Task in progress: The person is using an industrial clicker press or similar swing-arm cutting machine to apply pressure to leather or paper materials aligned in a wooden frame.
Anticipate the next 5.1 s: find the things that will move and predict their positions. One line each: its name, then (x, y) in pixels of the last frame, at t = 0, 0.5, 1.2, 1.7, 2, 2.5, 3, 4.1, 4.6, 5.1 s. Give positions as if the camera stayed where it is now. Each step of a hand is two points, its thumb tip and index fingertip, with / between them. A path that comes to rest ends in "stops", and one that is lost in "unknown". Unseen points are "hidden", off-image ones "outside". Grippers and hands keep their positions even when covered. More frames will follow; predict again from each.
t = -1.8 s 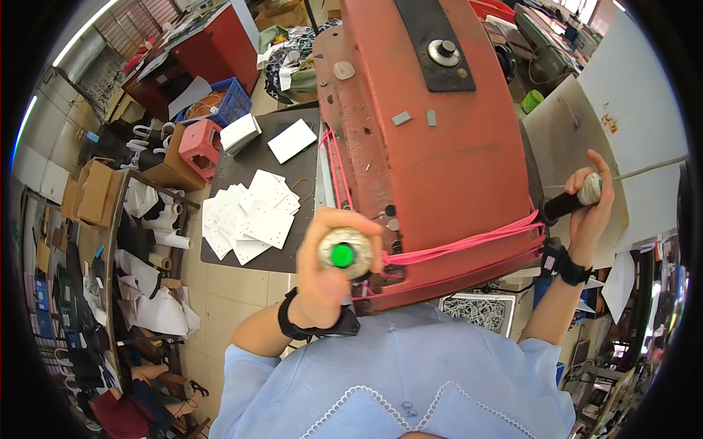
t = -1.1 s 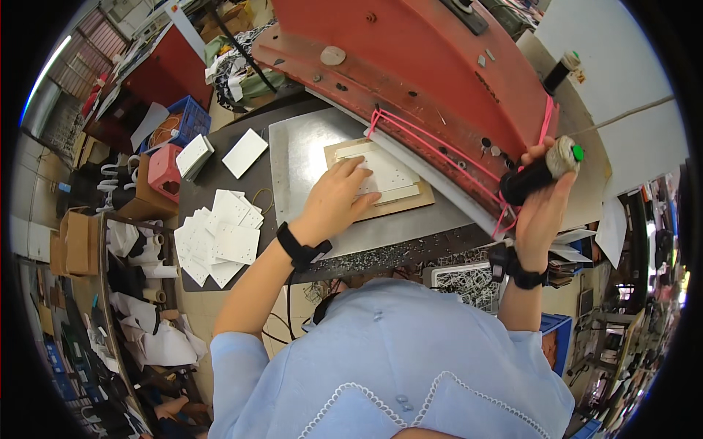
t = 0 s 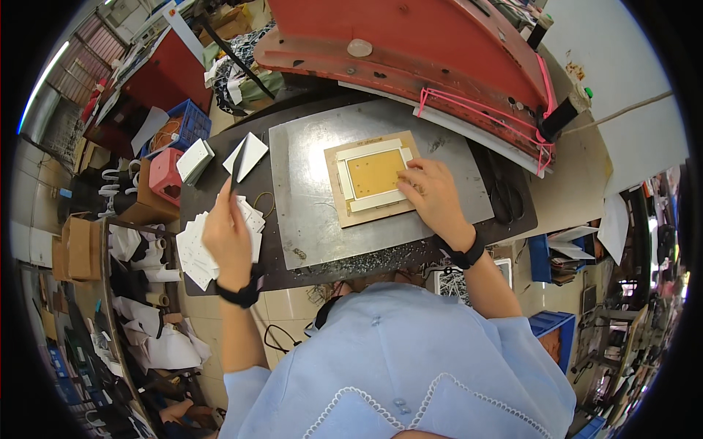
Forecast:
white-backed leather sheet: (238, 162) (236, 224) stops
white-backed leather sheet: (249, 156) (249, 156) (250, 153) (249, 155) (240, 135) (390, 193) (380, 170) stops
thin white trim scrap: (402, 178) (379, 172) (478, 253) hidden hidden hidden hidden hidden hidden hidden
left hand: (234, 198)/(228, 181) (259, 176)/(247, 161) (249, 174)/(244, 160) (248, 166)/(246, 163) (232, 154)/(233, 145) (364, 231)/(366, 208) (355, 196)/(354, 180) (357, 195)/(353, 165) (306, 201)/(299, 179) (369, 268)/(376, 255)
right hand: (406, 185)/(406, 176) (400, 176)/(402, 174) (491, 260)/(494, 245) (397, 260)/(391, 246) (413, 248)/(406, 236) (422, 195)/(417, 197) (408, 170)/(407, 173) (409, 175)/(403, 170) (570, 109)/(586, 109) (547, 117)/(562, 106)

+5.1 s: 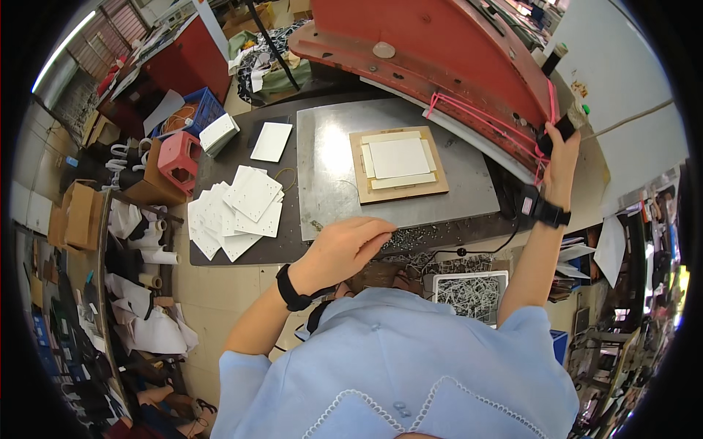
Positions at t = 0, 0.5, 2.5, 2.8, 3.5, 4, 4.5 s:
red press swing arm: (442, 60) (432, 103) (437, 106) (448, 93) (441, 63) stops
white-backed leather sheet: (398, 158) (398, 158) (398, 158) (400, 158) (393, 148) (297, 138) (253, 193)
thin white trim scrap: hidden hidden hidden hidden hidden (398, 156) (564, 236)
left hand: (384, 239)/(393, 228) (437, 247)/(448, 190) (398, 209)/(401, 186) (392, 182)/(388, 166) (380, 174)/(392, 156) (280, 158)/(285, 150) (275, 171)/(261, 163)
right hand: (548, 121)/(562, 114) (579, 156)/(576, 138) (582, 161)/(549, 137) (574, 149)/(552, 127) (423, 159)/(420, 155) (431, 155)/(426, 151) (533, 233)/(534, 229)

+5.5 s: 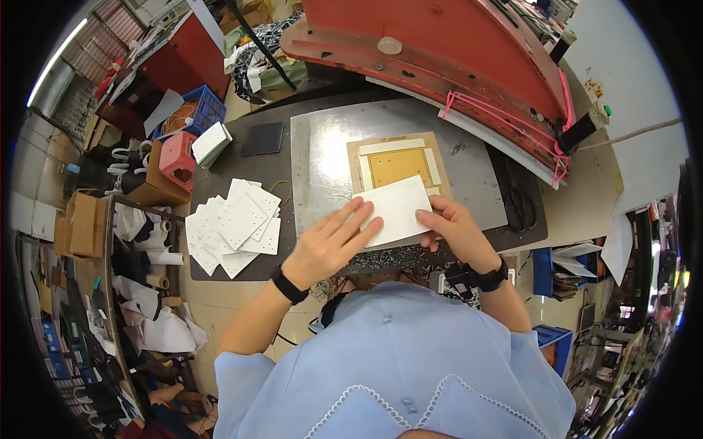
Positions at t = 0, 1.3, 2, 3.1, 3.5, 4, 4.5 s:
red press swing arm: (448, 57) (448, 57) (448, 57) (455, 69) (430, 100) (403, 113) (398, 115)
white-backed leather sheet: (393, 211) (401, 170) (401, 168) (392, 187) stops
left hand: (352, 231)/(375, 215) (377, 192)/(373, 162) (374, 186)/(369, 157) (400, 257)/(410, 244) (457, 292)/(460, 198) (231, 261)/(287, 205) (286, 256)/(311, 240)
right hand: (420, 212)/(409, 213) (431, 176)/(426, 167) (425, 172)/(420, 156) (549, 173)/(573, 143) (616, 163)/(615, 142) (596, 139)/(572, 119) (578, 159)/(558, 159)

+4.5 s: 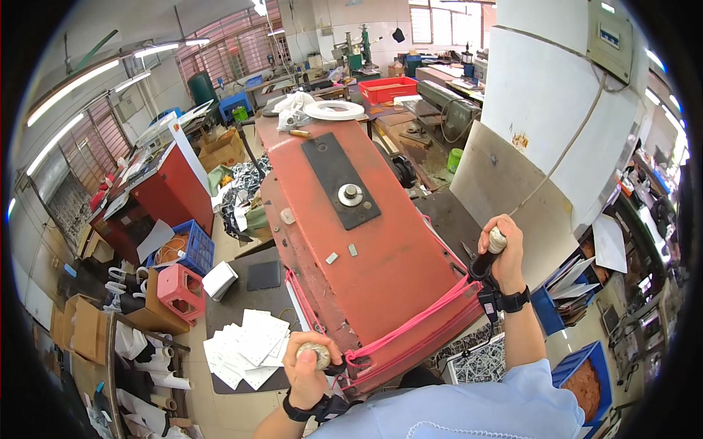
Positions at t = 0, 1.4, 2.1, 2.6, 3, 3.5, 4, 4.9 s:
red press swing arm: (365, 244) (400, 222) (397, 181) stops
white-backed leather sheet: (366, 296) (366, 296) (382, 280) (383, 282) (376, 277) (370, 274) (264, 331) (274, 324)
white-backed leather sheet: hidden hidden hidden hidden (219, 278) (219, 278) (219, 278) (259, 271)
thin white trim scrap: hidden hidden hidden hidden hidden (373, 295) (440, 319) hidden
left hand: (308, 352)/(322, 342) (413, 333)/(415, 311) (378, 296)/(380, 278) (379, 301)/(372, 281) (387, 295)/(378, 274) (363, 282)/(363, 275) (259, 320)/(250, 307) (253, 272)/(254, 271)
right hand: (504, 220)/(488, 230) (494, 264)/(466, 251) (422, 288)/(418, 280) (404, 293)/(402, 282) (396, 285)/(393, 277) (390, 274)/(389, 266) (457, 292)/(452, 287) (435, 323)/(434, 314)

